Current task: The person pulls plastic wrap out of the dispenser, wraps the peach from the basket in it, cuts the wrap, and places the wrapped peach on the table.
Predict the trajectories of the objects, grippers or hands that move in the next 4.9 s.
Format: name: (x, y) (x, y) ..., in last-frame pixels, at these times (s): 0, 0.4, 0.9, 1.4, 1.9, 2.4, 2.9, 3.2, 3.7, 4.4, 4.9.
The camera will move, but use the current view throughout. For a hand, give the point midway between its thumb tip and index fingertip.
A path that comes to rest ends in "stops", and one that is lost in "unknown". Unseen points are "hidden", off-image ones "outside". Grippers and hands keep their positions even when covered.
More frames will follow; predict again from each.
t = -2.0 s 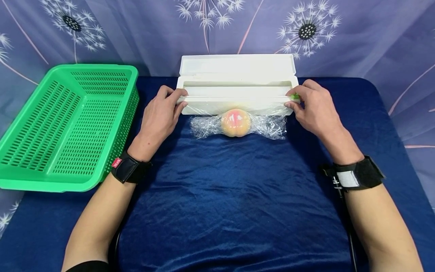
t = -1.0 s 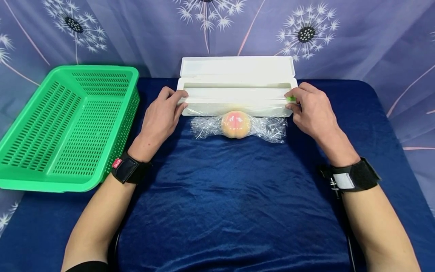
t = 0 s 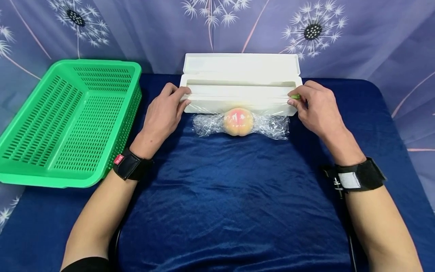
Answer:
small green slide cutter: (295, 97) (294, 97) (292, 96) (289, 96) (286, 97) (282, 97) (279, 96) (277, 97) (275, 96) (271, 96) (266, 96)
right hand: (291, 99) (291, 98) (292, 98) (292, 98) (292, 99) (287, 96) (284, 95) (283, 95) (281, 95) (278, 96) (274, 96)

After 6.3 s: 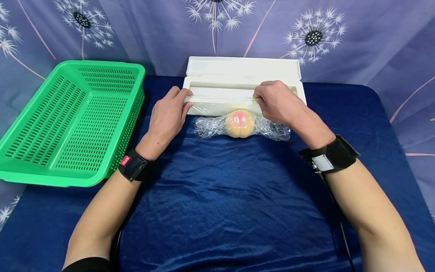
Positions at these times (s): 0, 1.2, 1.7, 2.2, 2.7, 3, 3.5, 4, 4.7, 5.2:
small green slide cutter: (254, 99) (246, 99) (243, 98) (242, 99) (240, 98) (235, 98) (228, 98) (223, 98) (218, 98) (215, 98)
right hand: (264, 99) (253, 98) (251, 98) (250, 99) (248, 98) (244, 98) (236, 98) (231, 99) (227, 97) (222, 97)

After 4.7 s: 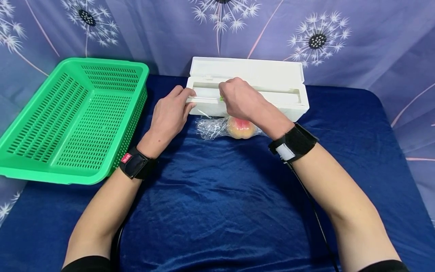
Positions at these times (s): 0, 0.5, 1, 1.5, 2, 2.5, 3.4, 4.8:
small green slide cutter: (222, 98) (218, 98) (214, 98) (211, 98) (208, 98) (204, 97) (200, 97) (194, 97)
right hand: (230, 98) (225, 97) (221, 97) (217, 97) (215, 97) (212, 96) (208, 96) (199, 94)

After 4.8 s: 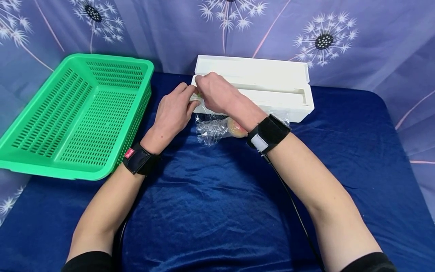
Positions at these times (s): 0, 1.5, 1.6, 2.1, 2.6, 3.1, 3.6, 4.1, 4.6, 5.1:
peach in clear plastic wrap: (237, 128) (237, 128) (237, 128) (237, 128) (237, 128) (237, 128) (237, 128) (242, 121) stops
right hand: (204, 92) (197, 95) (197, 95) (197, 96) (201, 97) (208, 89) (235, 93) (241, 110) (243, 115) (246, 125)

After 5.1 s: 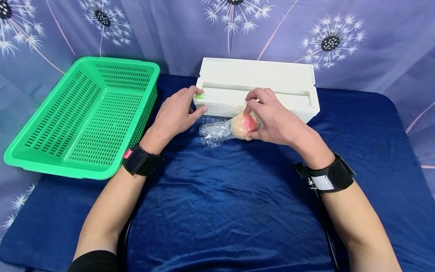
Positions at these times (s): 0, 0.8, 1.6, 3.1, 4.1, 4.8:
peach in clear plastic wrap: (245, 125) (247, 126) (251, 113) (235, 109) (232, 107) (224, 103)
left hand: (207, 100) (205, 99) (207, 95) (235, 110) (232, 108) (221, 104)
right hand: (250, 127) (251, 128) (260, 112) (247, 106) (243, 107) (256, 88)

